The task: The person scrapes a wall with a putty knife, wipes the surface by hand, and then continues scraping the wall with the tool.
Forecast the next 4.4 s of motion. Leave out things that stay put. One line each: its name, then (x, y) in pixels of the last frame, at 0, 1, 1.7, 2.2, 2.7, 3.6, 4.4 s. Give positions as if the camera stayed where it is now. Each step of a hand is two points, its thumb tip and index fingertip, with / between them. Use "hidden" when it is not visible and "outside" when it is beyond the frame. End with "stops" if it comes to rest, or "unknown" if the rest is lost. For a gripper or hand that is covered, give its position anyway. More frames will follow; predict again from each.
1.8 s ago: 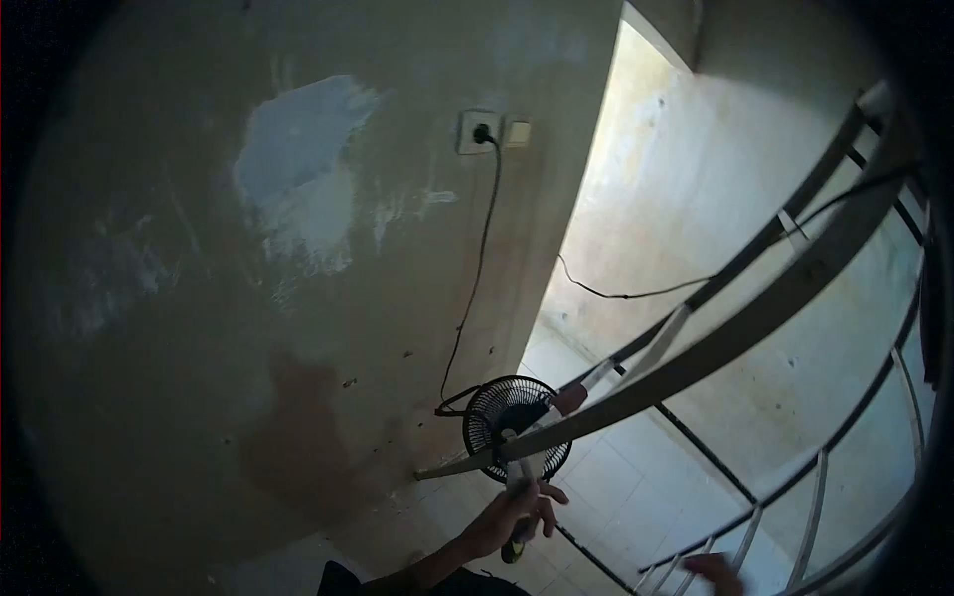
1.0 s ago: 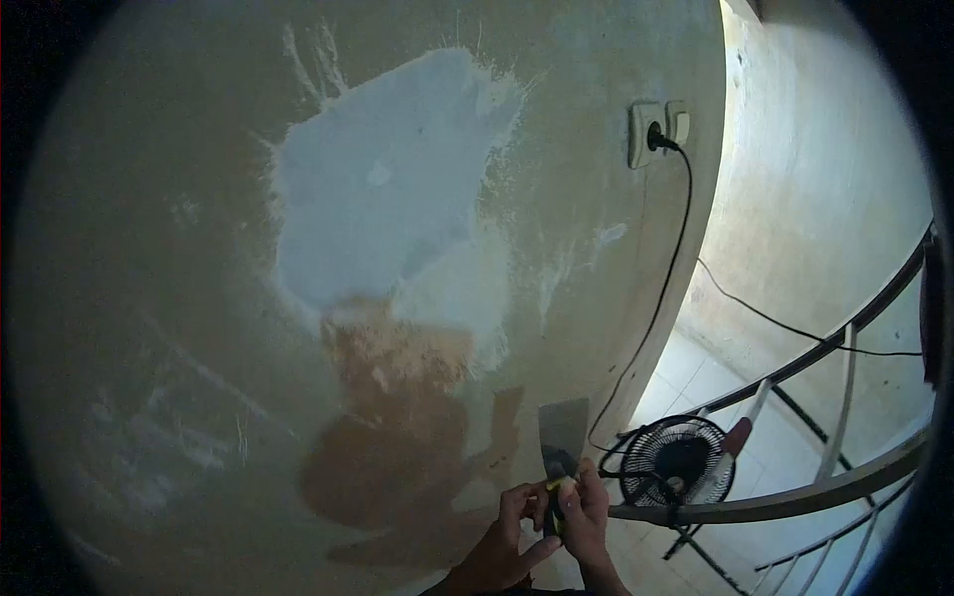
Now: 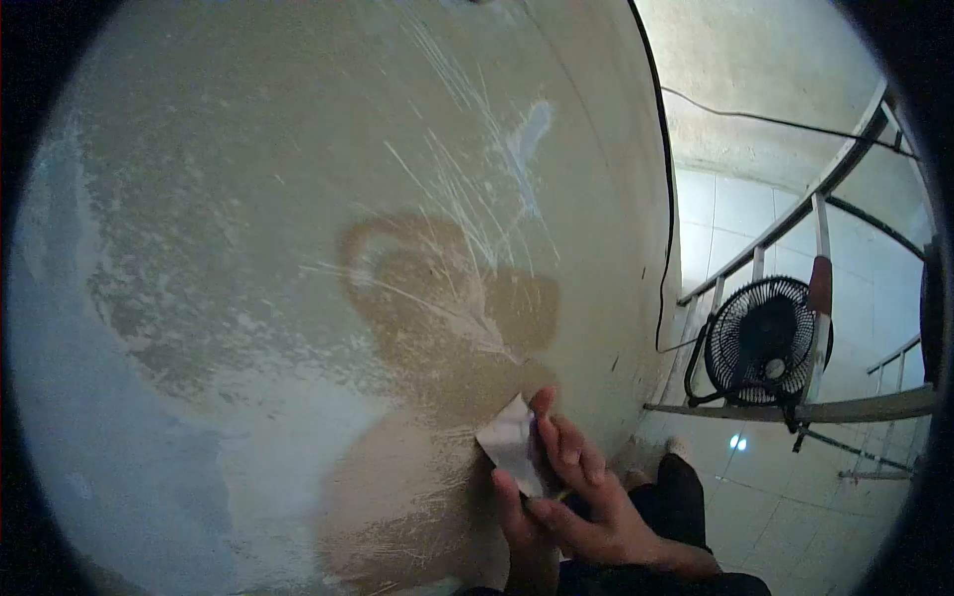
putty knife with black and yellow handle: (537, 477) (528, 467) (525, 465) (527, 458) (528, 464) (522, 465) (524, 474)
left hand: (484, 479)/(546, 399) (469, 464)/(541, 419) (464, 467)/(536, 424) (466, 462)/(537, 420) (464, 466)/(534, 430) (462, 472)/(531, 430) (471, 470)/(539, 431)
right hand: (546, 511)/(546, 431) (535, 515)/(537, 448) (522, 489)/(537, 429) (531, 497)/(541, 427) (513, 493)/(535, 431) (518, 502)/(529, 453) (506, 495)/(532, 441)

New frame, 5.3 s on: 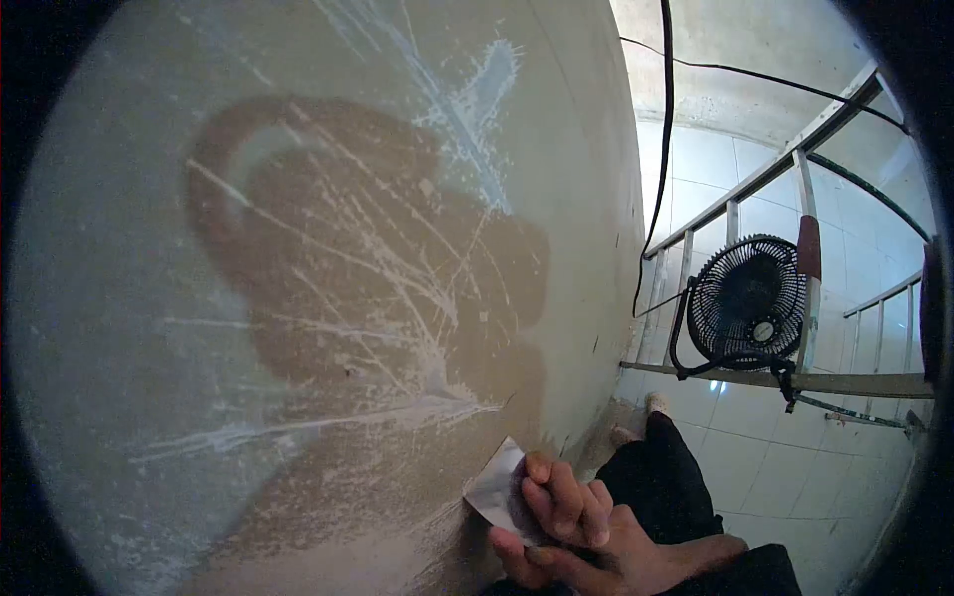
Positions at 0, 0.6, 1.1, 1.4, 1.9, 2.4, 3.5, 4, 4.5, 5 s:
left hand: (453, 525)/(528, 471) (478, 534)/(535, 468) (478, 517)/(540, 454) (465, 522)/(537, 463) (460, 522)/(537, 460) (465, 519)/(537, 463) (457, 531)/(528, 476) (468, 545)/(539, 468) (472, 530)/(548, 462) (484, 535)/(547, 478)
right hand: (506, 538)/(524, 478) (537, 552)/(530, 498) (536, 550)/(527, 488) (508, 531)/(523, 472) (528, 536)/(532, 471) (547, 552)/(533, 482) (541, 563)/(530, 498) (551, 552)/(543, 477) (549, 552)/(535, 498) (546, 555)/(540, 502)

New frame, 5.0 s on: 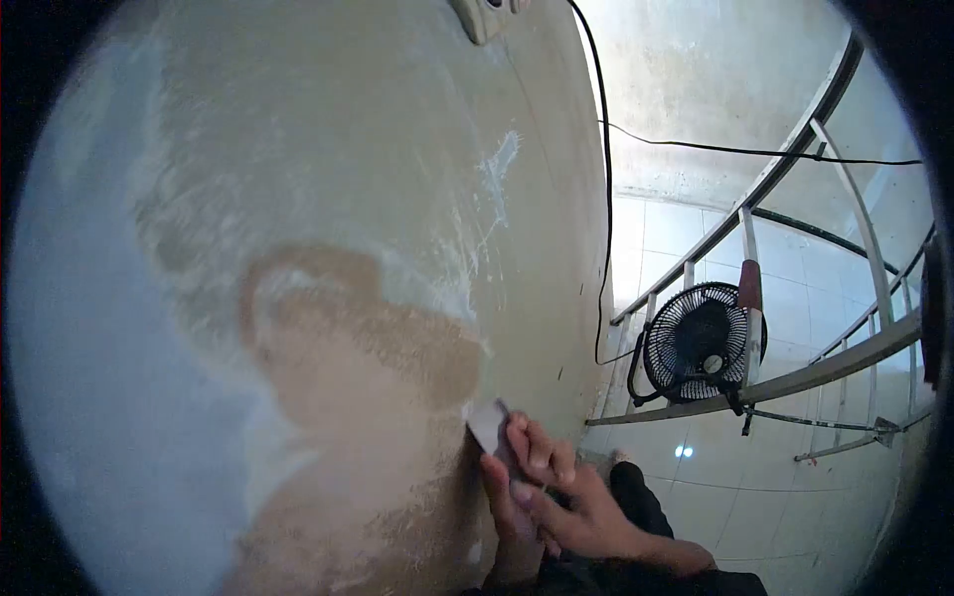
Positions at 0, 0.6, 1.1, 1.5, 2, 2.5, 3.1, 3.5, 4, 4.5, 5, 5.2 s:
putty knife with black and yellow handle: (510, 462) (542, 472) (675, 535) (784, 523) (776, 528) (685, 571) (560, 576) (561, 582) (611, 499) (562, 436) (547, 416) (539, 411)
left hand: (473, 460)/(522, 422) (505, 449)/(551, 419) (554, 571)/(518, 571) (608, 426)/(596, 401) (644, 564)/(636, 554) (658, 572)/(652, 550) (513, 591)/(530, 559) (512, 569)/(553, 524) (558, 487)/(580, 433) (507, 431)/(516, 379) (491, 403)/(500, 371) (479, 397)/(494, 367)
right hand: (523, 492)/(516, 451) (545, 480)/(540, 430) (673, 538)/(667, 506) (784, 526)/(783, 495) (774, 538)/(773, 503) (694, 579)/(679, 586) (555, 581)/(546, 560) (560, 577)/(547, 563) (638, 513)/(620, 478) (601, 465)/(570, 421) (587, 454)/(558, 409) (578, 454)/(549, 402)

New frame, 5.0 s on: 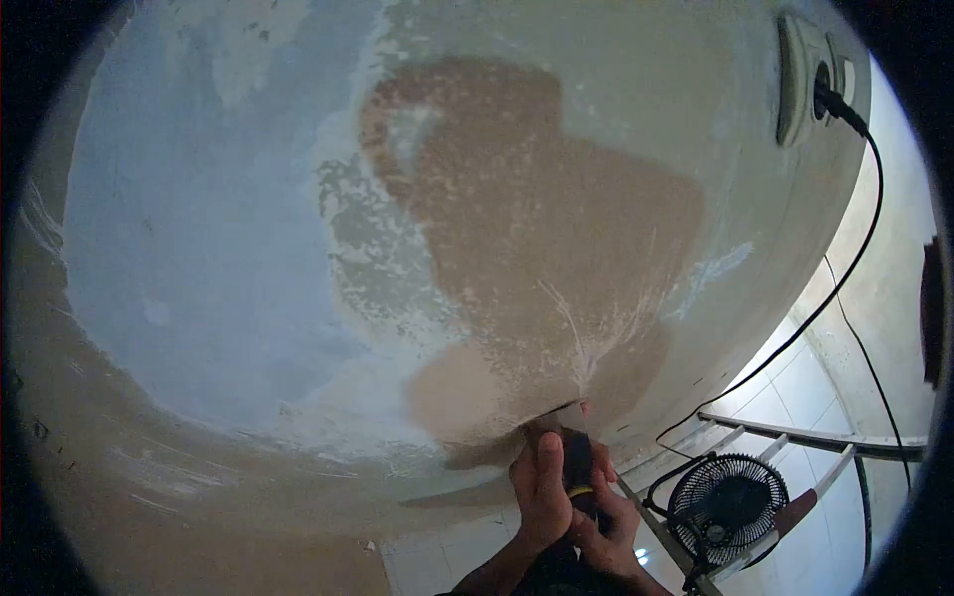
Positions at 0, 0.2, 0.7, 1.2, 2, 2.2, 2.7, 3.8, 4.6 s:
left hand: (547, 438)/(578, 413) (543, 428)/(577, 408) (539, 424)/(579, 409) (546, 425)/(579, 411) (545, 424)/(578, 412) (536, 420)/(574, 406) (550, 428)/(585, 413) stops

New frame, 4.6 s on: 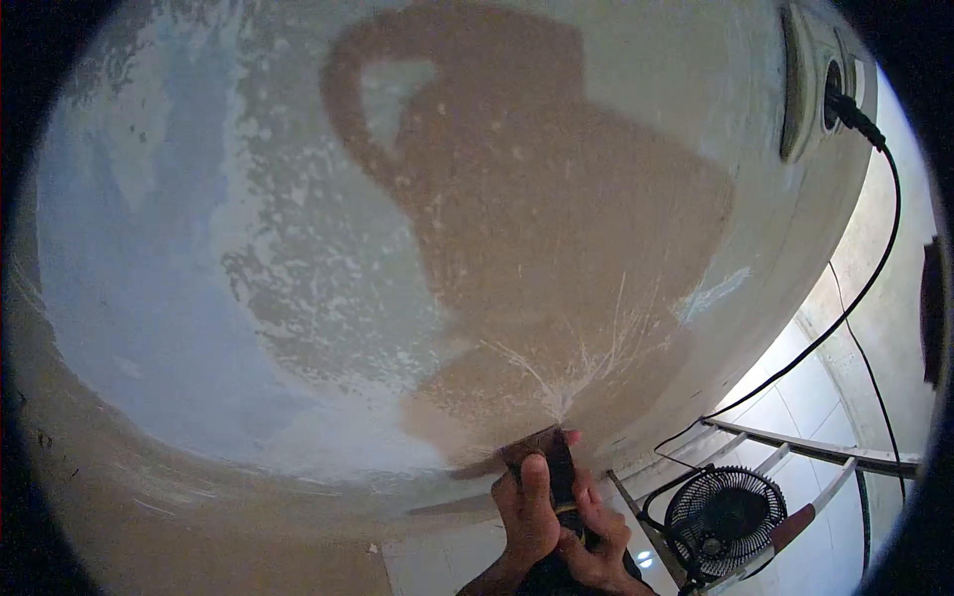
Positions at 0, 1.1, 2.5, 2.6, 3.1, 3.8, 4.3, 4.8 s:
left hand: (529, 458)/(566, 439) (532, 462)/(566, 443) (529, 458)/(563, 443) (529, 459)/(561, 442) (530, 452)/(561, 441) (538, 464)/(573, 449) (548, 466)/(583, 452) (549, 468)/(585, 448)
right hand: (551, 537)/(577, 487) (561, 533)/(576, 487) (545, 538)/(570, 486) (541, 538)/(569, 485) (519, 536)/(551, 485) (556, 534)/(568, 493) (566, 533)/(578, 493) (570, 537)/(583, 492)

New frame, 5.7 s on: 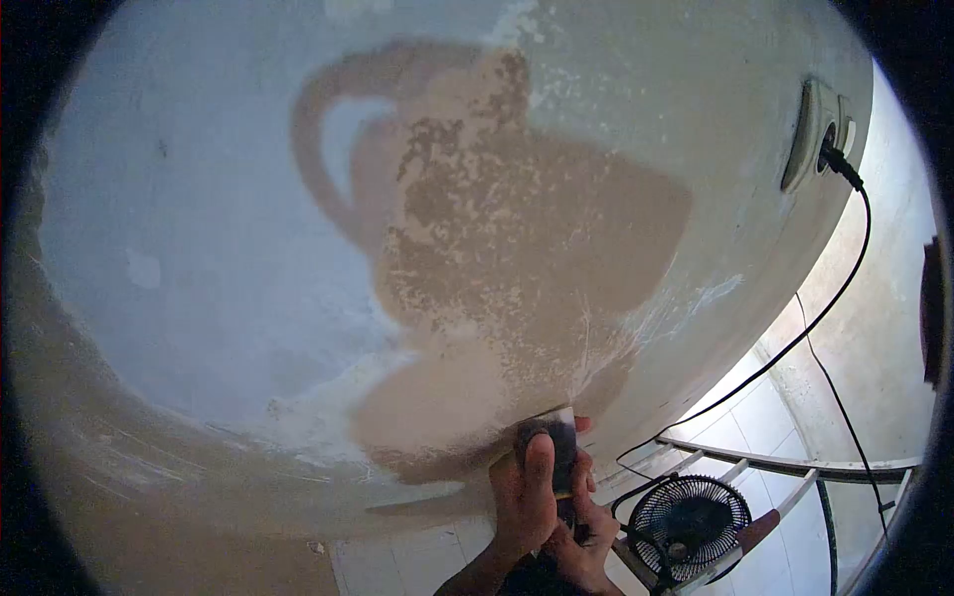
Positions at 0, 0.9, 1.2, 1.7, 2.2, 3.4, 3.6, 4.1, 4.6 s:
putty knife with black and yellow handle: (559, 478) (555, 476) (552, 476) (560, 471) (562, 476) (567, 495) (573, 537) outside outside
left hand: (539, 436)/(572, 427) (532, 429)/(572, 419) (529, 433)/(567, 421) (537, 427)/(575, 416) (542, 438)/(574, 430) (552, 463)/(581, 445) (559, 497)/(573, 491) (467, 585)/(486, 592) outside
right hand: (549, 523)/(577, 470) (537, 522)/(571, 470) (539, 522)/(563, 472) (552, 516)/(565, 463) (557, 517)/(575, 469) (564, 533)/(589, 494) (572, 561)/(577, 537) outside outside

